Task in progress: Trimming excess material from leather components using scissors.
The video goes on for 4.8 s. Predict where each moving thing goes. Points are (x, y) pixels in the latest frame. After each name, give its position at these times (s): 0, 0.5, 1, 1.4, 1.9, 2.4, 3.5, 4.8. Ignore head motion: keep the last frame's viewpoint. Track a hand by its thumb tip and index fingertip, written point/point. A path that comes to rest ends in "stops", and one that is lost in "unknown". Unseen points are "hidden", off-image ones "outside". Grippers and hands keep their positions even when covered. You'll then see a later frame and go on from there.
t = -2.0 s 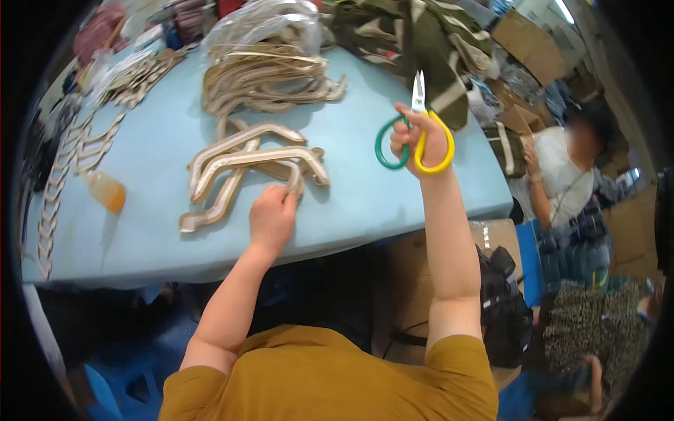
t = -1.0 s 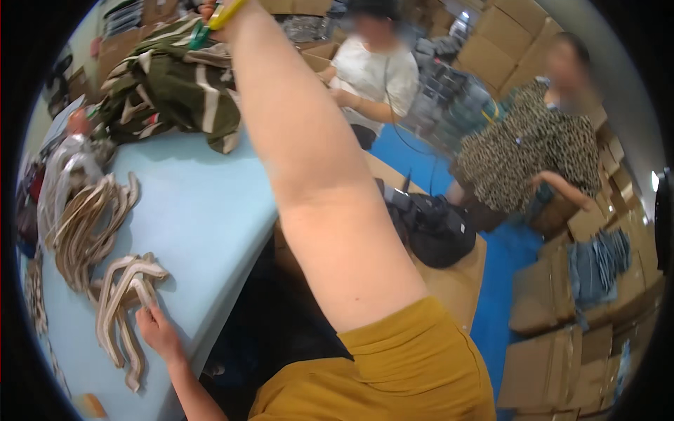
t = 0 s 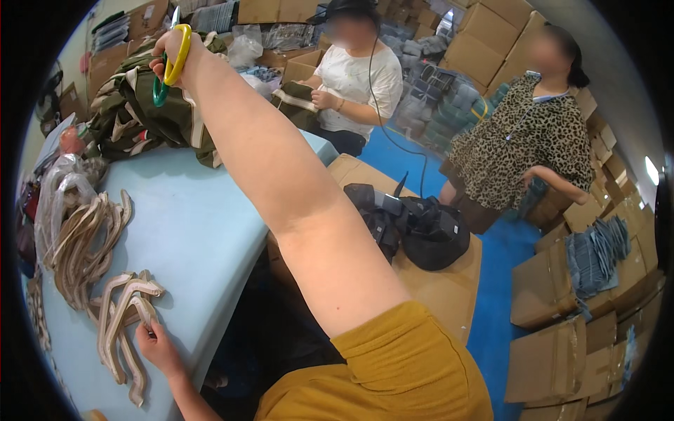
green and yellow handled scissors: (172, 53) (167, 83) (147, 171) (167, 229) (183, 234) (178, 240) (194, 221) (197, 241)
curved beige leather piece: (116, 282) (116, 282) (116, 282) (116, 282) (116, 282) (121, 285) (111, 391) outside
left hand: (151, 322)/(153, 329) (154, 320)/(154, 324) (150, 321)/(147, 320) (153, 325)/(150, 324) (121, 320)/(112, 312) (111, 292)/(114, 281) unknown
right hand: (158, 51)/(157, 56) (152, 83)/(154, 85) (151, 177)/(161, 157) (177, 235)/(175, 218) (185, 244)/(183, 221) (179, 248)/(179, 227) (197, 234)/(195, 221) (185, 237)/(185, 218)

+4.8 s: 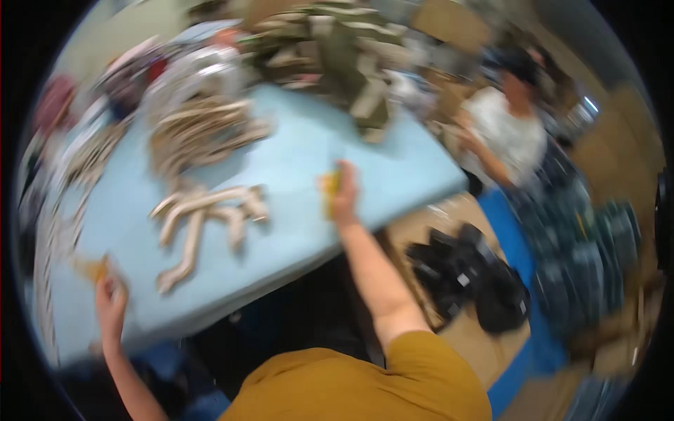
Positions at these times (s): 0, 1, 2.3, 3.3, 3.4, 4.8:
green and yellow handled scissors: (335, 187) (233, 288) (248, 288) (254, 301) (253, 301) (250, 295)
curved beige leather piece: (113, 274) (236, 321) (251, 323) (259, 329) (259, 330) (249, 323)
left hand: (121, 293)/(112, 278) (221, 332)/(226, 325) (241, 325)/(234, 326) (239, 331)/(234, 329) (239, 331)/(235, 329) (232, 321)/(234, 319)
right hand: (326, 178)/(336, 163) (234, 323)/(214, 297) (246, 320)/(229, 297) (256, 326)/(236, 309) (256, 326)/(236, 310) (246, 322)/(230, 300)

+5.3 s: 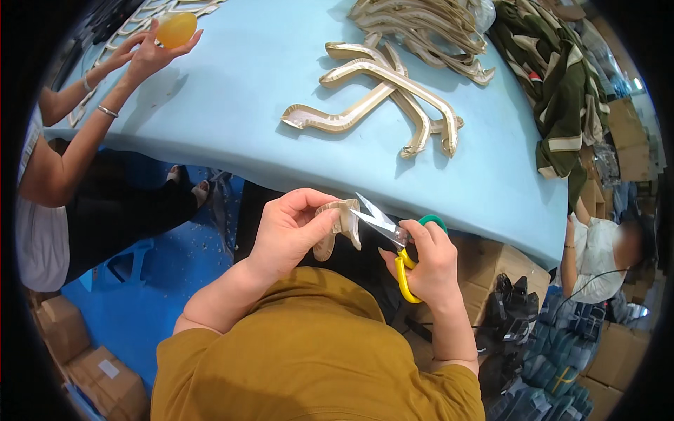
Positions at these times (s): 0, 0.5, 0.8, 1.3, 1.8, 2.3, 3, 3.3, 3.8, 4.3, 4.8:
green and yellow handled scissors: (402, 240) (401, 241) (399, 241) (401, 247) (400, 231) (383, 241) (391, 238) (392, 241) (397, 246) (415, 242) (413, 233)
curved beige leather piece: (341, 219) (341, 230) (342, 229) (343, 230) (345, 237) (342, 237) (337, 215) (342, 218) (342, 225) (337, 237) (340, 233)
left hand: (333, 213)/(339, 203) (335, 218)/(342, 209) (338, 216)/(345, 208) (336, 216)/(345, 211) (336, 221)/(345, 219) (336, 223)/(339, 219) (332, 207)/(332, 198) (335, 209)/(338, 200) (334, 215)/(338, 208) (339, 234)/(338, 221) (349, 241)/(344, 232)
right hand: (392, 252)/(408, 227) (402, 243)/(407, 227) (400, 243)/(404, 228) (406, 245)/(407, 235) (363, 247)/(375, 212) (351, 242)/(362, 218) (381, 245)/(392, 226) (393, 248)/(399, 231) (404, 246)/(404, 234) (410, 249)/(417, 230) (387, 246)/(393, 227)

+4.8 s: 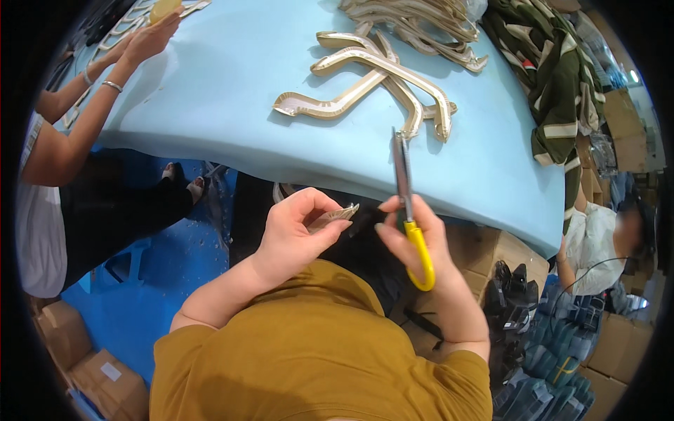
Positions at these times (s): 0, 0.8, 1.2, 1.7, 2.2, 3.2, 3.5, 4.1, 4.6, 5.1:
green and yellow handled scissors: (408, 216) (407, 224) (405, 228) (407, 231) (411, 229) (406, 207) (423, 193) (434, 192) (375, 208) (339, 192)
curved beige leather piece: (333, 217) (322, 235) (322, 238) (324, 242) (328, 241) (350, 217) (364, 201) (369, 204) (300, 209) (353, 250)
left hand: (343, 225)/(337, 216) (325, 234)/(325, 222) (329, 241)/(329, 229) (331, 247)/(330, 234) (334, 244)/(336, 232) (244, 138)/(243, 118) (198, 176)/(198, 172) (339, 274)/(349, 255) (262, 202)/(276, 202) (337, 267)/(341, 236)
right hand: (382, 230)/(387, 210) (412, 231)/(411, 211) (415, 231)/(413, 217) (418, 232)/(417, 217) (426, 223)/(426, 213) (371, 221)/(378, 197) (388, 206)/(396, 180) (396, 201)/(404, 173) (354, 238)/(343, 203) (323, 221)/(322, 199)

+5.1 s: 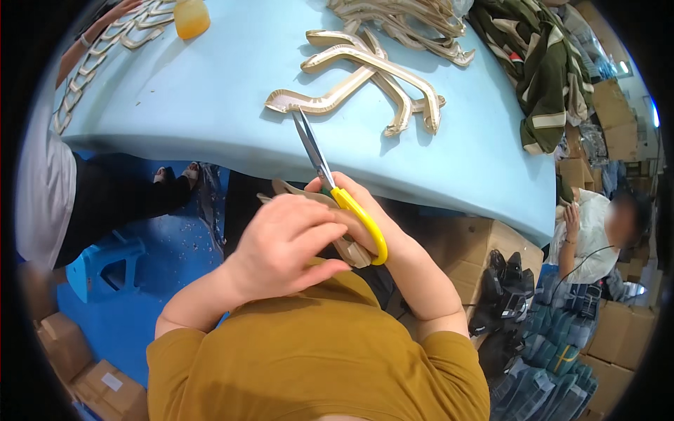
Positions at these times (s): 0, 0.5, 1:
green and yellow handled scissors: (331, 186) (311, 188) (379, 225)
curved beige leather piece: (348, 242) (285, 203) (312, 209)
left hand: (333, 259)/(335, 228) (349, 245)/(352, 246) (325, 223)/(334, 207)
right hand: (317, 215)/(314, 194) (306, 204)/(308, 182) (345, 235)/(350, 198)

